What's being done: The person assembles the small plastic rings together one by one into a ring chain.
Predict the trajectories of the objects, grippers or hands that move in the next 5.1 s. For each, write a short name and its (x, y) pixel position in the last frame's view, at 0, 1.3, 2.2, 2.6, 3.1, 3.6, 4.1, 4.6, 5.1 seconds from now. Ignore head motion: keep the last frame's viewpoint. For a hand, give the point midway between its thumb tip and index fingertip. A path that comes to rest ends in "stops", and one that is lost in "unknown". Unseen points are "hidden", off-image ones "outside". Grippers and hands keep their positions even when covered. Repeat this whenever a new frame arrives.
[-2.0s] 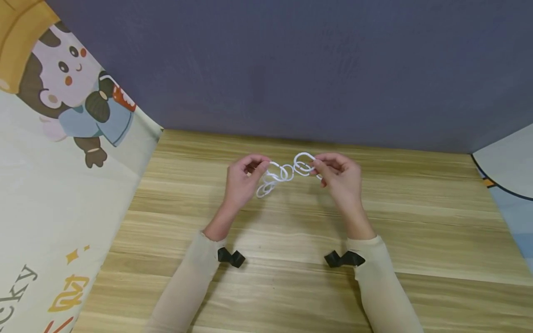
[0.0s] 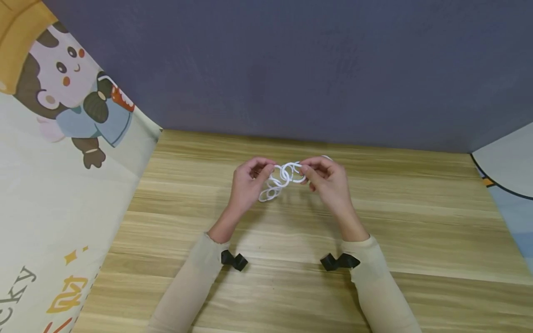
white plastic ring chain: (275, 183) (283, 191) (281, 198) (271, 189) (253, 180) (243, 173) (253, 172) stops
white plastic ring: (294, 173) (292, 174) (283, 182) (267, 171) (245, 158) (238, 151) (246, 155) stops
left hand: (276, 166) (283, 170) (273, 176) (259, 165) (237, 152) (228, 147) (237, 151) stops
right hand: (304, 166) (302, 169) (295, 180) (299, 178) (301, 178) (295, 181) (291, 185) (285, 188) (284, 193)

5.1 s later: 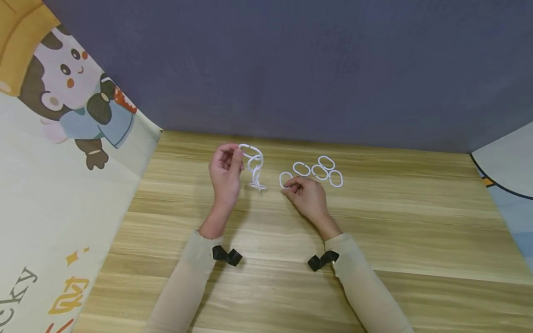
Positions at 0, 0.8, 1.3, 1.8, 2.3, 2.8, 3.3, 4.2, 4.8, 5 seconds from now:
white plastic ring chain: (256, 171) (257, 171) (258, 171) (261, 172) (262, 178) (273, 179) (276, 184) (277, 186) (277, 180) (278, 180)
white plastic ring: (250, 152) (253, 153) (253, 151) (259, 155) (261, 162) (274, 161) (281, 168) (286, 172) (282, 165) (281, 166)
white plastic ring: (286, 180) (291, 176) (294, 171) (295, 164) (297, 162) (305, 154) (297, 158) (296, 163) (295, 169) (295, 171)
left hand: (241, 149) (244, 149) (246, 148) (250, 150) (254, 156) (265, 159) (273, 167) (278, 171) (273, 163) (273, 163)
right hand: (287, 189) (297, 181) (306, 169) (306, 162) (309, 166) (316, 160) (308, 166) (304, 171) (306, 173) (306, 175)

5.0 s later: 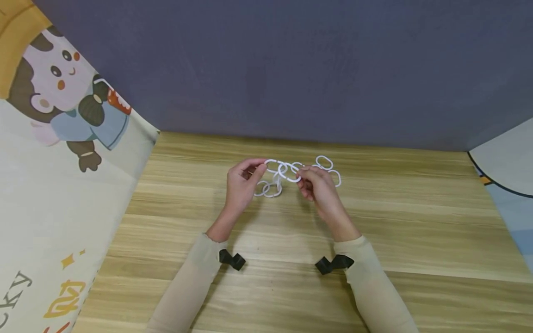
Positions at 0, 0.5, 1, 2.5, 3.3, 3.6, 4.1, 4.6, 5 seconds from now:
white plastic ring: (289, 172) (289, 174) (286, 179) (287, 175) (276, 170) (276, 166) (275, 164) stops
left hand: (268, 164) (272, 166) (276, 177) (280, 176) (269, 167) (268, 164) stops
right hand: (301, 176) (300, 175) (298, 180) (299, 177) (320, 165) (339, 156) (348, 156) (343, 165) (340, 167)

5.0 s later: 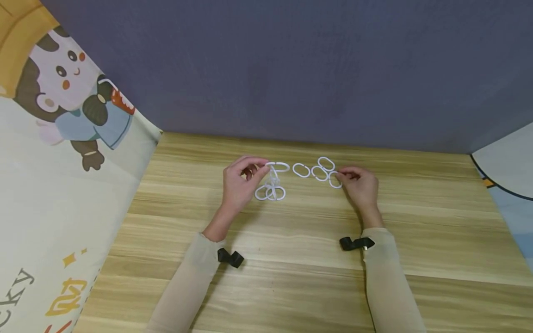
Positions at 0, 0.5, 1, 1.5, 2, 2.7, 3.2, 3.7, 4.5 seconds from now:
white plastic ring: (277, 166) (278, 166) (278, 166) (279, 167) (273, 172) (283, 176) (287, 171) (286, 174) (285, 178)
white plastic ring: (336, 179) (336, 181) (338, 177) (330, 169) (315, 180) (300, 181) (298, 173) (298, 174) (296, 170)
left hand: (270, 165) (271, 164) (271, 164) (271, 165) (266, 167) (275, 173) (282, 170) (280, 171) (280, 180)
right hand: (342, 173) (342, 175) (344, 170) (336, 161) (324, 168) (311, 171) (305, 167) (308, 168) (311, 167)

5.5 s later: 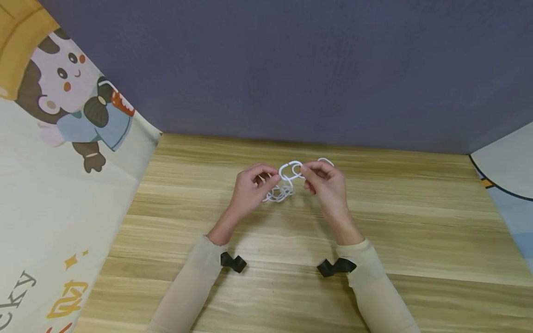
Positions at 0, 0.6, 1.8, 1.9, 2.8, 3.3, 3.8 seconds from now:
white plastic ring chain: (279, 190) (280, 185) (276, 188) (275, 189) (277, 186) (282, 176) (284, 173)
white plastic ring: (291, 170) (287, 165) (284, 167) (284, 167) (285, 165) (288, 155) (289, 152)
white plastic ring: (319, 174) (319, 174) (319, 174) (319, 174) (319, 171) (322, 165) (323, 164)
left hand: (281, 177) (278, 168) (274, 170) (274, 171) (275, 168) (278, 159) (280, 156)
right hand: (305, 168) (303, 166) (329, 163) (330, 166) (331, 171) (332, 163) (334, 160)

